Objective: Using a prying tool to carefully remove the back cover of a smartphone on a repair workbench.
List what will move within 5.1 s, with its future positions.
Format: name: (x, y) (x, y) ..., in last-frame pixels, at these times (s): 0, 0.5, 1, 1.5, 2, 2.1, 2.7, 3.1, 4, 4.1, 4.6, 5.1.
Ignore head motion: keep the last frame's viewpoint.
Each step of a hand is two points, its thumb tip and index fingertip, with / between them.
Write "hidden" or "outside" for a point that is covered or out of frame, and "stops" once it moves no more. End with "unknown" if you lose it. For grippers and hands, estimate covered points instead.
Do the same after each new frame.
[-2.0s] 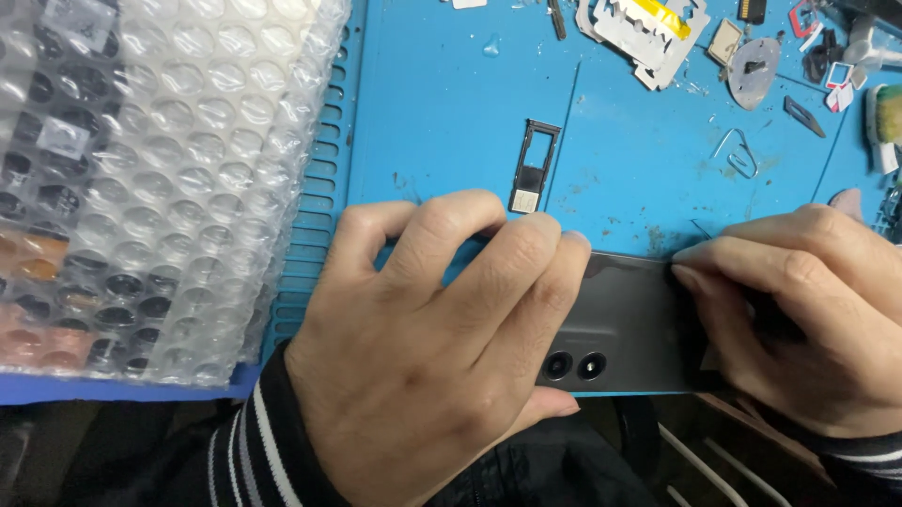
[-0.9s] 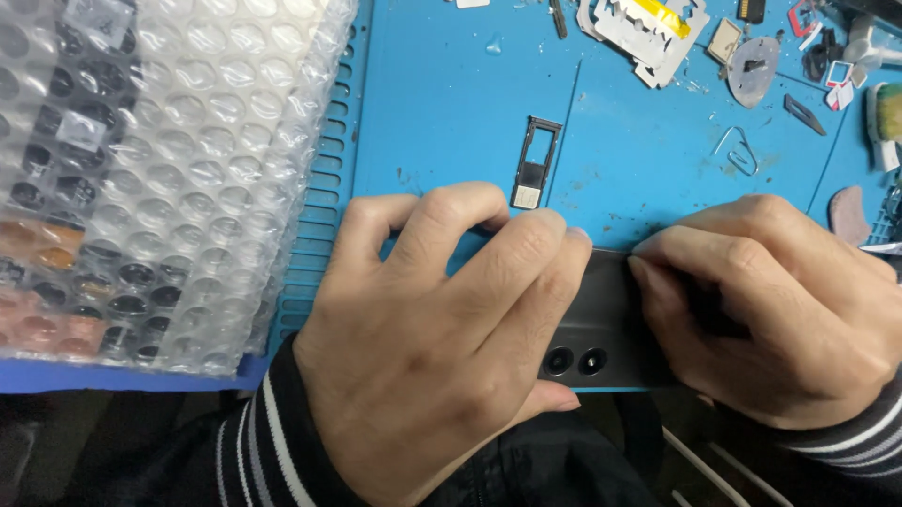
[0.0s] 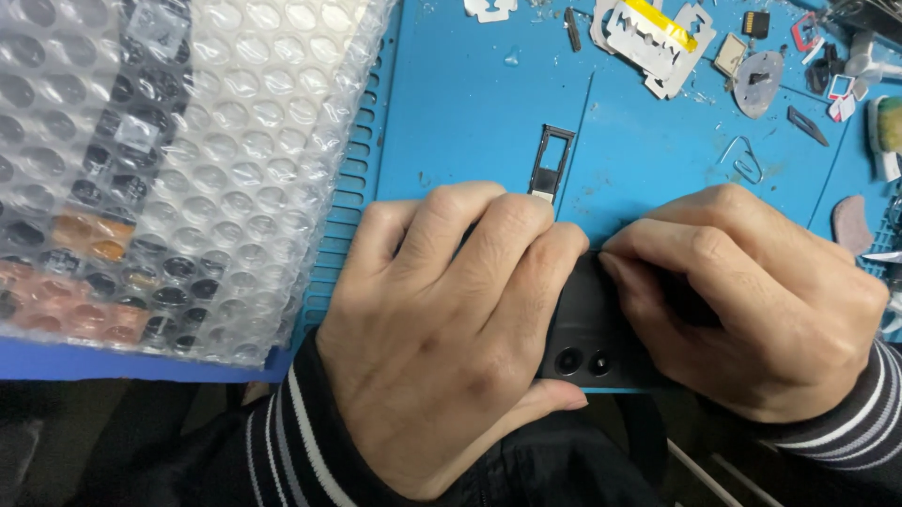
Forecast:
dark gray Motorola smartphone: (609, 321) (644, 324) (684, 324) (693, 327) (632, 326) (636, 325) (621, 330) (691, 331) (648, 330) (651, 333) (732, 359) (753, 384)
flat black curved prying tool: (685, 299) (737, 308) (798, 322) (811, 324) (721, 304) (726, 304) (706, 305) (783, 321) (737, 313) (744, 318) outside outside
left hand: (585, 409)/(579, 238) (587, 404)/(590, 241) (588, 401)/(600, 239) (591, 405)/(603, 240) (592, 403)/(600, 242) (594, 404)/(595, 238) (601, 407)/(597, 242) (612, 416)/(611, 245) (607, 413)/(615, 241) (608, 415)/(613, 251) (619, 415)/(631, 266) (631, 429)/(654, 270)
right hand: (621, 250)/(626, 242) (669, 263)/(674, 248) (738, 279)/(735, 264) (742, 279)/(747, 265) (642, 258)/(646, 247) (651, 266)/(653, 247) (633, 258)/(637, 248) (711, 283)/(717, 266) (664, 268)/(664, 256) (673, 269)/(675, 262) (826, 311)/(832, 306) (805, 332)/(818, 321)

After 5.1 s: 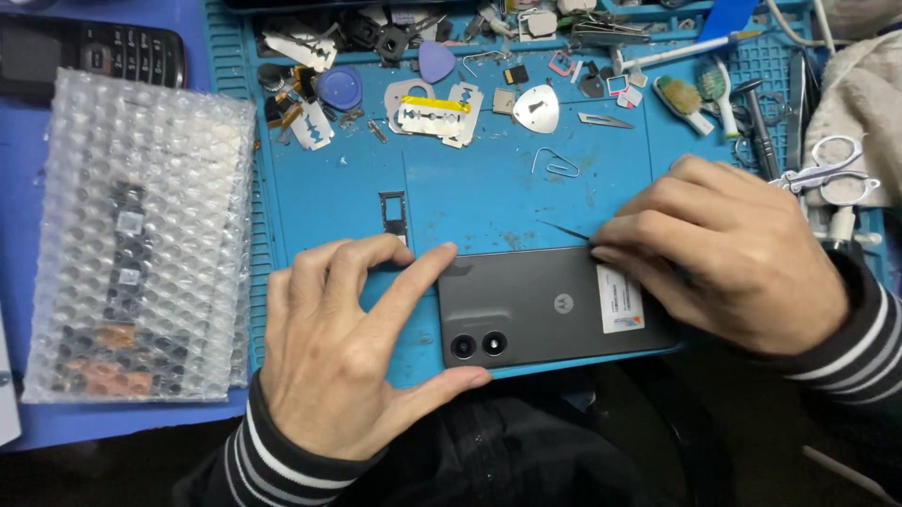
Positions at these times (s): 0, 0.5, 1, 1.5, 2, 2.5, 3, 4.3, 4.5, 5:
dark gray Motorola smartphone: (555, 306) (567, 319) (560, 321) (552, 319) (537, 328) (513, 312) (482, 308) (482, 308) (482, 308) (457, 258)
flat black curved prying tool: (711, 225) (657, 186) hidden hidden hidden hidden (667, 156) stops
razor blade with yellow tape: (433, 115) (433, 115) (444, 91) (433, 88) (522, 185) (584, 231) hidden hidden (590, 217) (572, 224)
left hand: (490, 373)/(444, 247) (487, 381)/(447, 259) (481, 379)/(439, 250) (480, 380)/(431, 256) (466, 390)/(414, 261) (460, 378)/(404, 253) (449, 438)/(426, 433) (409, 440)/(432, 435) (473, 356)/(396, 210) (440, 316)/(397, 218)
right hand: (612, 251)/(609, 240) (643, 206)/(661, 145) (436, 114)/(450, 70) (426, 126)/(430, 65) (524, 209)/(533, 195) (581, 248)/(583, 241) (468, 420)/(475, 401) (608, 346)/(581, 321) (577, 229)/(584, 216) (572, 219)/(541, 202)

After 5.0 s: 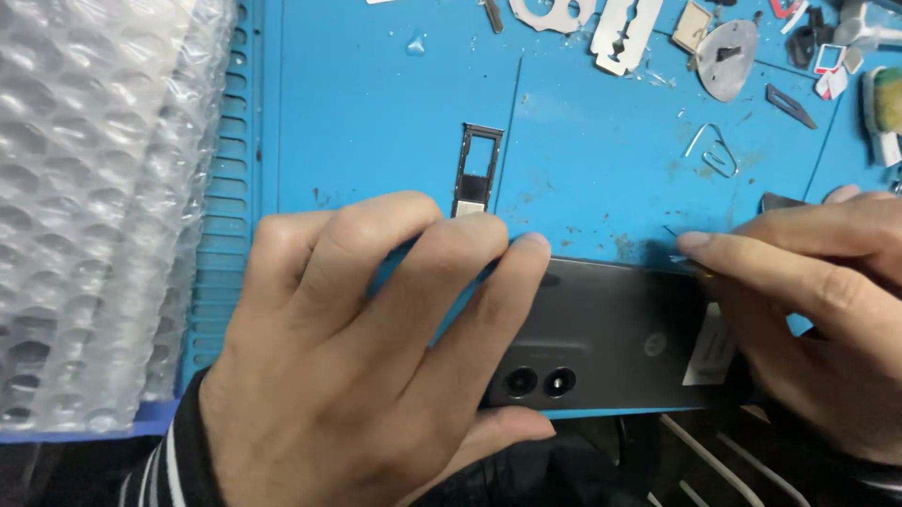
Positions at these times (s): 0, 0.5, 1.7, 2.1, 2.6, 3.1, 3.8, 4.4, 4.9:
dark gray Motorola smartphone: (631, 338) (615, 326) (617, 341) (620, 341) (623, 342) (637, 366) (648, 296) (665, 363) (639, 344)
left hand: (574, 416)/(540, 241) (573, 408)/(535, 245) (551, 420)/(534, 248) (554, 420)/(541, 247) (568, 415)/(544, 248) (564, 455)/(549, 266) (507, 239)/(553, 215) (490, 287)/(548, 226) (530, 405)/(534, 225)
right hand: (721, 271)/(702, 243) (714, 267)/(697, 248) (692, 263)/(692, 255) (699, 268)/(695, 255) (703, 269)/(700, 256) (704, 308)/(684, 275) (760, 257)/(748, 224) (737, 308)/(721, 269) (668, 254)/(652, 241)

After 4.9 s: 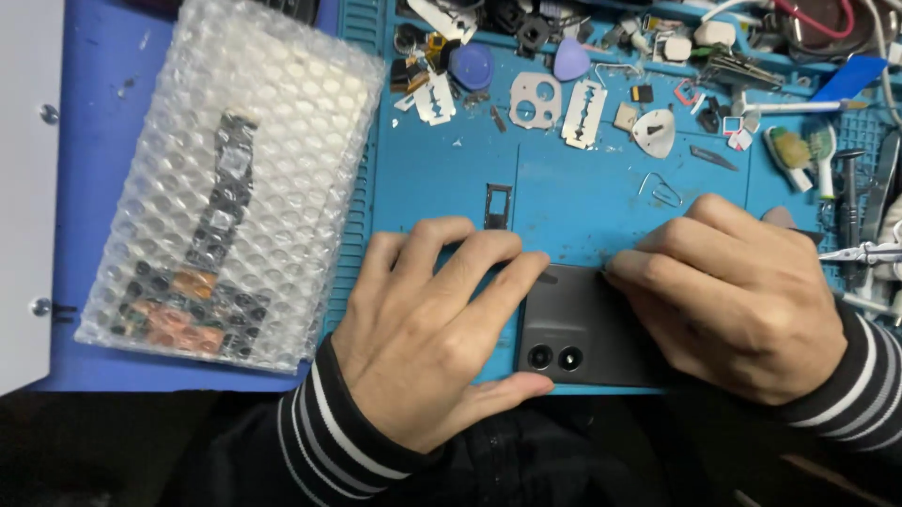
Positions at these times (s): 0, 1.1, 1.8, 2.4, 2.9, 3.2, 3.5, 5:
dark gray Motorola smartphone: (609, 330) (573, 318) (638, 312) (645, 316) (647, 323) (651, 316) (648, 314) (636, 315)
left hand: (542, 383)/(537, 256) (533, 374)/(536, 245) (577, 359)/(550, 241) (586, 357)/(553, 247) (574, 367)/(551, 251) (573, 367)/(560, 250) (574, 360)/(555, 260) (581, 369)/(562, 252)
right hand: (629, 276)/(615, 267) (580, 254)/(560, 247) (715, 287)/(689, 277) (724, 289)/(710, 286) (793, 311)/(757, 297) (802, 306)/(776, 288) (762, 355)/(761, 369) (700, 300)/(703, 282)

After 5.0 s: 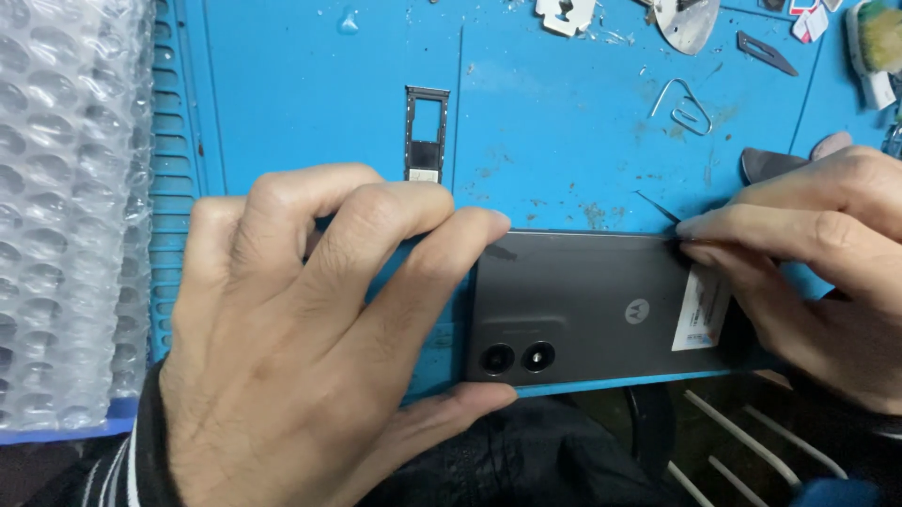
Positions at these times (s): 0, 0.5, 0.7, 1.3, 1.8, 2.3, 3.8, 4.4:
dark gray Motorola smartphone: (613, 307) (607, 306) (606, 305) (596, 305) (590, 305) (571, 306) (517, 308) (530, 308)
left hand: (536, 384)/(499, 218) (534, 381)/(497, 219) (531, 385)/(496, 215) (517, 391)/(493, 220) (502, 398)/(483, 220) (486, 390)/(460, 214) (479, 397)/(428, 209) (475, 394)/(432, 215)
right hand: (699, 254)/(704, 232) (700, 245)/(695, 236) (686, 238)/(682, 235) (682, 241)/(677, 227) (678, 219)/(670, 215) (645, 230)/(622, 217) (565, 231)/(542, 214) (574, 227)/(555, 214)

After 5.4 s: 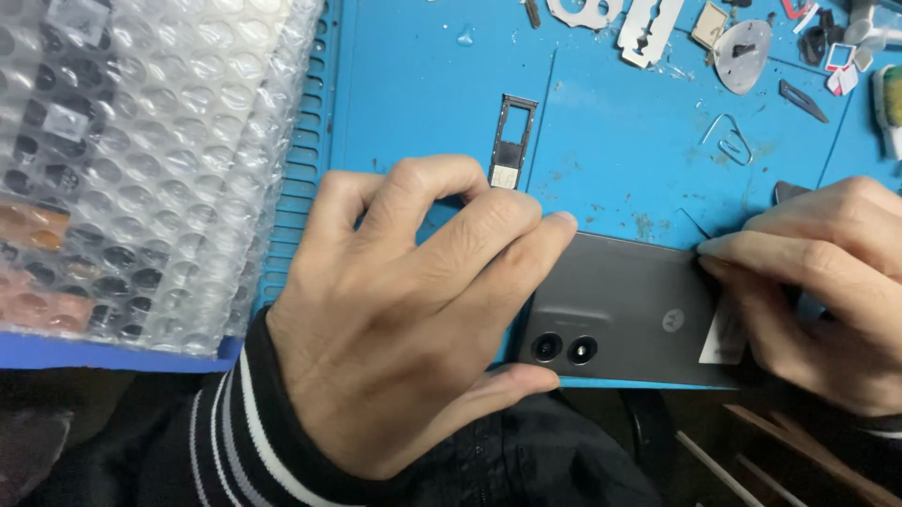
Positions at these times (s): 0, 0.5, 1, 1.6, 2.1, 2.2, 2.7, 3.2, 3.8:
dark gray Motorola smartphone: (645, 313) (667, 320) (683, 325) (695, 319) hidden hidden hidden hidden hidden
razor blade with yellow tape: hidden hidden hidden (790, 270) (796, 299) (795, 310) (775, 314) stops
left hand: (556, 389)/(568, 218) (556, 388)/(591, 226) (572, 387)/(599, 231) (592, 381)/(605, 224) unknown
right hand: (721, 269)/(715, 257) (767, 286)/(768, 273) (750, 287)/(757, 283) (790, 305)/(785, 240) (816, 319)/(820, 288) (809, 328)/(804, 303) (787, 331)/(776, 315) (796, 329)/(783, 319) (792, 328)/(771, 322)

